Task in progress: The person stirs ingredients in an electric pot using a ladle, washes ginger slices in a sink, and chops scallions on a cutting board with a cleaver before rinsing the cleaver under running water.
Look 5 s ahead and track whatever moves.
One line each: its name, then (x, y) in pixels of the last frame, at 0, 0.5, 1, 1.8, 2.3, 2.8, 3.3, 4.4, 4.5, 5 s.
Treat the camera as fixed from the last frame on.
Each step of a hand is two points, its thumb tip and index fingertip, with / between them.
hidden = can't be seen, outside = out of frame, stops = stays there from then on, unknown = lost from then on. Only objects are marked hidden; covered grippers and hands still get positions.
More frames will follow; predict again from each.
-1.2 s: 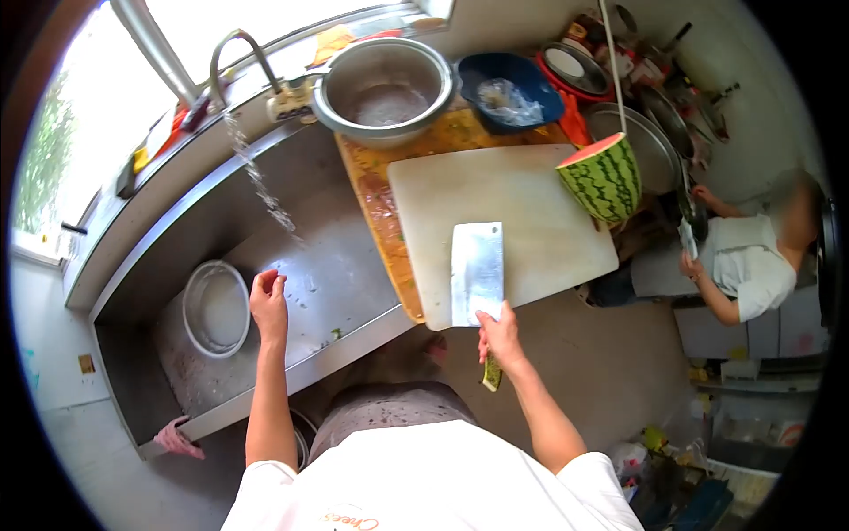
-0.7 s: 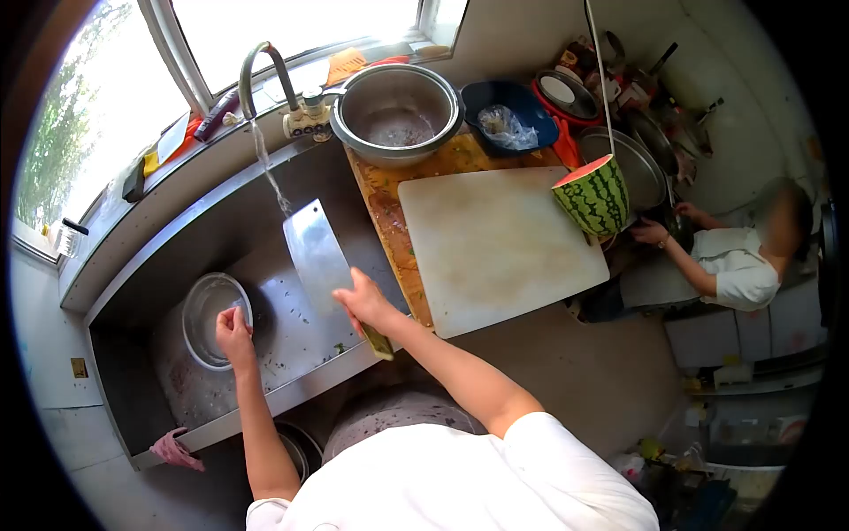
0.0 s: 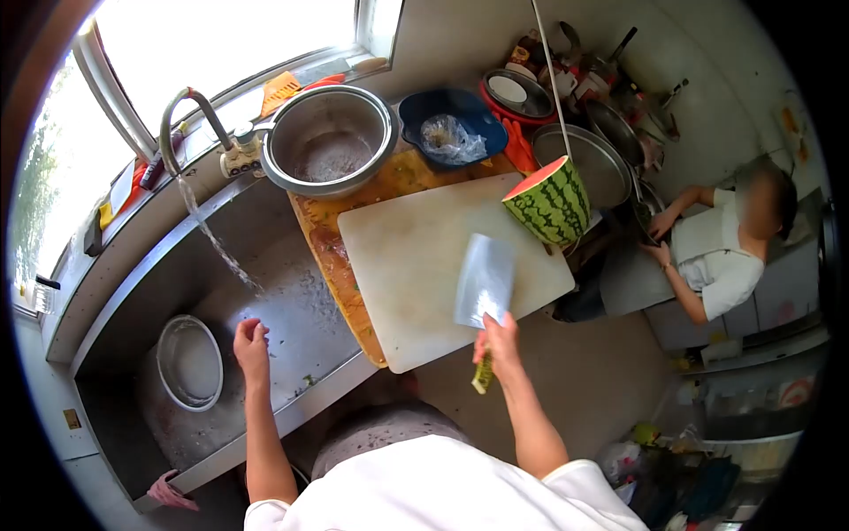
steel cleaver with yellow-green handle: (484, 297) (403, 270) (452, 274) (456, 316) (389, 332) (341, 306) (465, 238) (270, 283) (250, 278) (219, 266)
left hand: (259, 325)/(259, 321) (263, 324)/(264, 322) (227, 323)/(230, 325) (229, 300)/(232, 301) (214, 313)/(217, 315) (208, 330)/(210, 331) (180, 347)/(183, 349) (177, 305)/(183, 309) (190, 297)/(197, 296) (198, 248)/(190, 243)
right hand: (479, 313)/(483, 315) (410, 285)/(415, 283) (456, 292)/(464, 291) (457, 334)/(467, 334) (403, 349)/(411, 346) (360, 319)/(368, 315) (457, 252)/(465, 256) (282, 300)/(287, 295) (263, 296)/(267, 290) (248, 283)/(238, 276)

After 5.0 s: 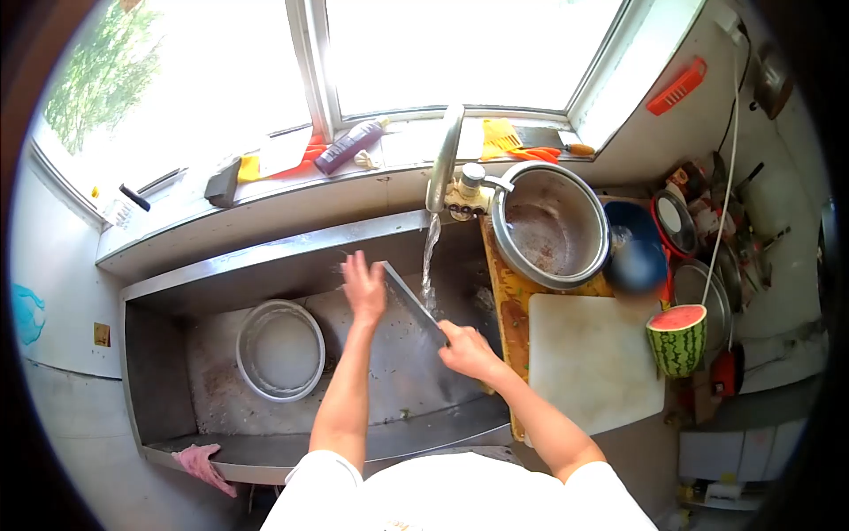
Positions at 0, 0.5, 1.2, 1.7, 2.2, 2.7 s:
steel cleaver with yellow-green handle: (418, 311) (443, 318) (416, 333) (411, 365) (435, 377) (608, 386)
left hand: (379, 270)/(364, 256) (405, 301)/(390, 278) (409, 326)/(403, 330) (399, 357)/(404, 356) (422, 371)/(423, 369) (533, 306)/(526, 311)
right hand: (449, 342)/(440, 330) (463, 336)/(454, 322) (507, 222)/(516, 197) (503, 197)/(505, 188) (495, 349)/(498, 331) (599, 432)/(611, 405)

